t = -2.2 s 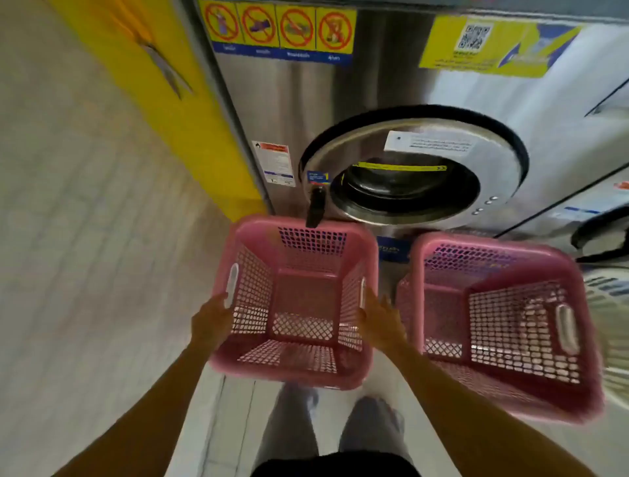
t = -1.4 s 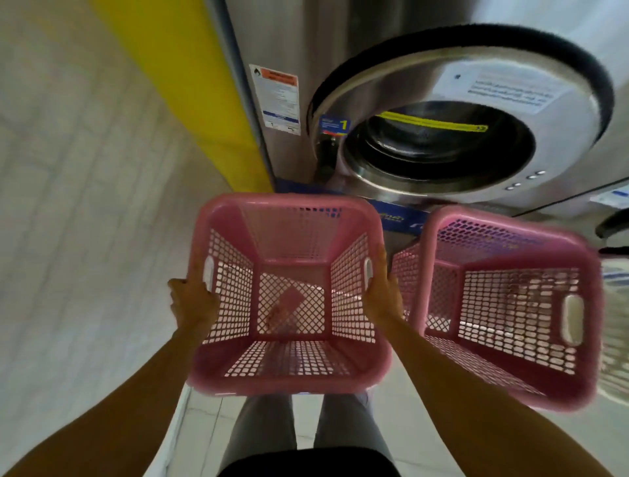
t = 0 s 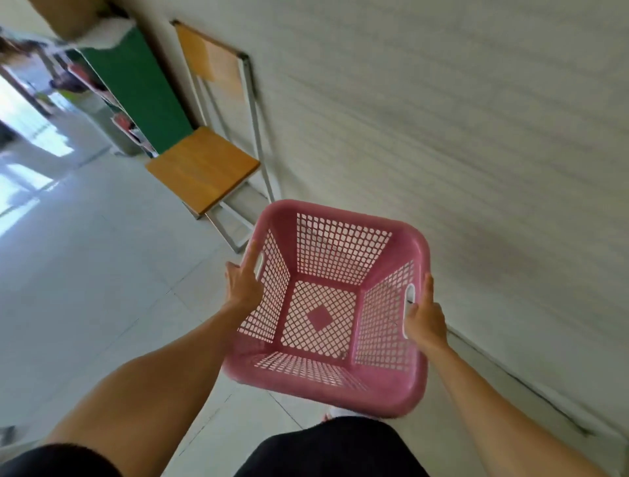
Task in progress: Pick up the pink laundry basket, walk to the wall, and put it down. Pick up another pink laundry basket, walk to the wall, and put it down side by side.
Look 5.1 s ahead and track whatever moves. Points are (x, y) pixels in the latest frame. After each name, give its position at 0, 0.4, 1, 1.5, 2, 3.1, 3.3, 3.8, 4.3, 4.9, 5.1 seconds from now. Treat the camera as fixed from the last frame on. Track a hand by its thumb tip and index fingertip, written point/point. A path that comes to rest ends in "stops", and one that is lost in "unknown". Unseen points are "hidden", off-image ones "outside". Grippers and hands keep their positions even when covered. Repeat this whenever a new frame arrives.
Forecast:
pink square laundry basket: (327, 309) (288, 273) (277, 250) (294, 242) (292, 232) hidden hidden hidden hidden hidden hidden
left hand: (261, 270)/(258, 234) (236, 231)/(222, 202) (237, 209)/(235, 198) (255, 206)/(258, 195) (262, 213)/(268, 201) outside outside outside outside outside outside
right hand: (410, 298)/(431, 270) (352, 261)/(371, 239) (324, 255)/(343, 241) (326, 258)/(333, 259) (309, 252)/(321, 253) outside outside outside outside outside outside

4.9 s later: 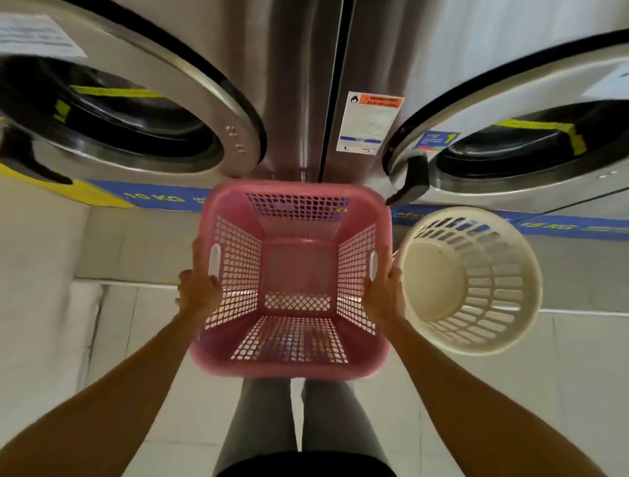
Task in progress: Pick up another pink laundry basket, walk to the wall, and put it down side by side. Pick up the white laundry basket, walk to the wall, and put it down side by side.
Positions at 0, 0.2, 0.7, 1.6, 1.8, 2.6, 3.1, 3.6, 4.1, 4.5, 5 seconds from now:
pink square laundry basket: (294, 278) (296, 284) (241, 361) outside outside outside outside outside stops
left hand: (212, 283)/(195, 240) (204, 288)/(189, 243) (105, 459)/(40, 443) outside outside outside outside outside outside outside outside
right hand: (369, 275)/(388, 243) (372, 283)/(387, 244) (302, 315)/(280, 266) outside outside outside outside outside outside outside outside

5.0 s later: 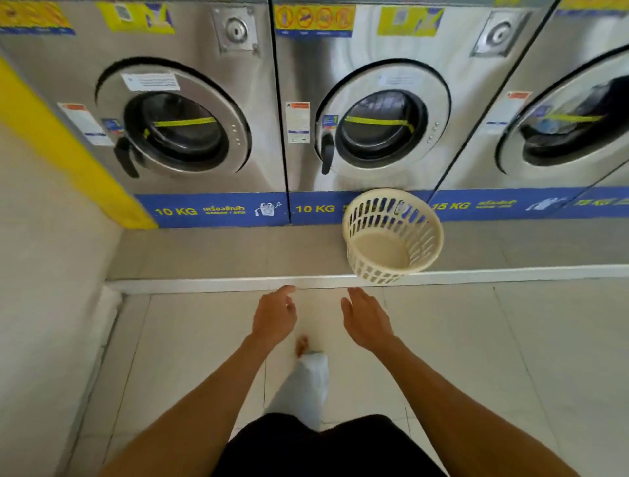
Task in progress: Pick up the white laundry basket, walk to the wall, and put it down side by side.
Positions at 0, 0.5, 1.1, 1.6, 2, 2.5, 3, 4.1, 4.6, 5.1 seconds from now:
white round laundry basket: (391, 236) (391, 236) (391, 236) (381, 246) (377, 252) (326, 261) (230, 331) (98, 405) (115, 414) (113, 423)
left hand: (288, 300)/(295, 289) (339, 228)/(348, 227) (366, 224)/(365, 219) (355, 237)/(350, 216) (347, 232)/(335, 218) (290, 273)/(267, 260) (189, 416)/(141, 407) outside outside outside
right hand: (345, 300)/(351, 291) (410, 240)/(418, 238) (430, 230)/(435, 234) (430, 249)/(441, 226) (441, 229)/(440, 212) (381, 208)/(370, 190) (263, 261)/(243, 240) (75, 340)/(52, 330) (107, 360)/(86, 353) (114, 368)/(88, 359)

